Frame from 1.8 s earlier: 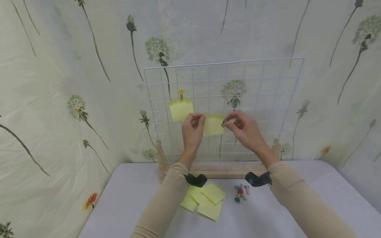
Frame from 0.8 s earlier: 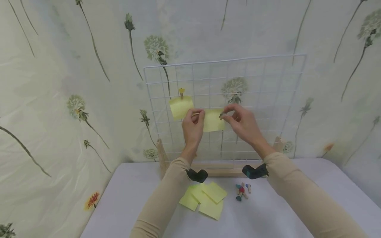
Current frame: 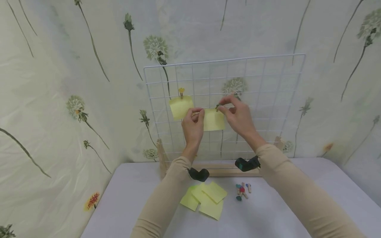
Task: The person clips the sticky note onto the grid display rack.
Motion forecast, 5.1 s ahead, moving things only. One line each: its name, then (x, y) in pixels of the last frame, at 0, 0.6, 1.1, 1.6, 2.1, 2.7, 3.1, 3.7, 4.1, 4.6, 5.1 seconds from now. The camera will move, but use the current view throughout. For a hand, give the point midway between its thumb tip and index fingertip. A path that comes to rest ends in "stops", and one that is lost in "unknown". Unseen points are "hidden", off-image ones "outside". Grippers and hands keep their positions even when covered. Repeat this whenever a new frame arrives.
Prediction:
right hand: (225, 106) (222, 103) (220, 101) (219, 102) (219, 102) (218, 103) (218, 102) (219, 101) (221, 102) (224, 104) (230, 114)

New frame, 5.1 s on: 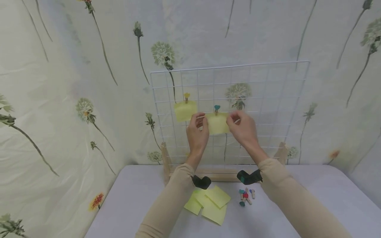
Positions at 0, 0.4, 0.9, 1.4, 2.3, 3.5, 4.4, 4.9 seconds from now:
left hand: (212, 116) (211, 117) (210, 119) (211, 124) (213, 132) (221, 155) (225, 170) (224, 173)
right hand: (234, 118) (237, 125) (239, 132) (238, 141) (242, 154) (252, 169) (265, 179) (259, 181)

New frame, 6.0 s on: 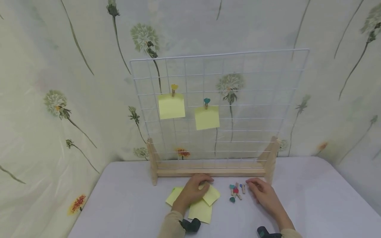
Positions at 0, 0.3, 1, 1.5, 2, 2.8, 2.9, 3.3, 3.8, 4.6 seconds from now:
yellow sticky note: (210, 194) (210, 194) (210, 193) (211, 193) (211, 184) (210, 182) (210, 182) (210, 182) (212, 183) (217, 172)
left hand: (217, 180) (217, 181) (216, 181) (214, 179) (212, 172) (211, 171) (210, 171) (211, 171) (211, 170) (216, 162)

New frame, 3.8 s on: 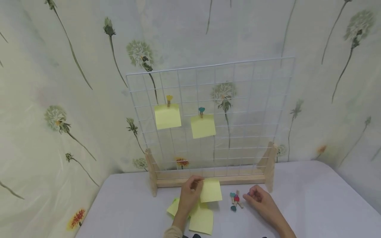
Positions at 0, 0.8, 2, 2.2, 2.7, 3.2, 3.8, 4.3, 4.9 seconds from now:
yellow sticky note: (211, 190) (215, 179) (223, 167) (224, 163) (221, 151) (223, 145) (223, 139) (225, 135) (225, 128)
blue heart clothespin: (245, 196) (248, 193) (250, 191) (252, 190) (254, 180) (254, 160) (253, 148) (250, 142) (251, 133)
left hand: (210, 178) (214, 169) (220, 155) (221, 150) (217, 139) (219, 134) (219, 129) (222, 124) (221, 117)
right hand: (251, 193) (255, 190) (252, 187) (254, 186) (257, 177) (259, 157) (259, 146) (258, 141) (258, 131)

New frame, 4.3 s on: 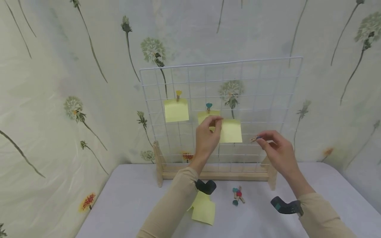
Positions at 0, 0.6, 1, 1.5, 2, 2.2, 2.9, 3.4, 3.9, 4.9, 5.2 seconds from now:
yellow sticky note: (230, 131) (231, 124) (232, 120) (236, 118) (238, 114) (239, 113) (241, 110) stops
blue heart clothespin: (255, 139) (256, 130) (254, 123) (252, 116) (251, 109) (251, 108) (251, 101) (250, 96) (246, 94) (242, 93) (241, 93)
left hand: (228, 120) (228, 114) (229, 110) (232, 108) (234, 104) (234, 104) (236, 100) (238, 100) stops
right hand: (263, 138) (263, 129) (262, 121) (261, 114) (259, 107) (259, 106) (259, 99) (258, 95) (253, 92) (249, 91) (249, 90)

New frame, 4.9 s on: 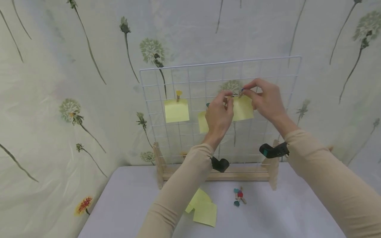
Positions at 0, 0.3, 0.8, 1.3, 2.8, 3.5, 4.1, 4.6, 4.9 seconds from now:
left hand: (237, 97) (237, 97) (238, 97) (238, 97) (238, 98) (237, 100) (234, 100) (230, 108) (229, 114)
right hand: (249, 91) (248, 90) (248, 90) (249, 90) (248, 88) (253, 89) (259, 101) (261, 112) (260, 120)

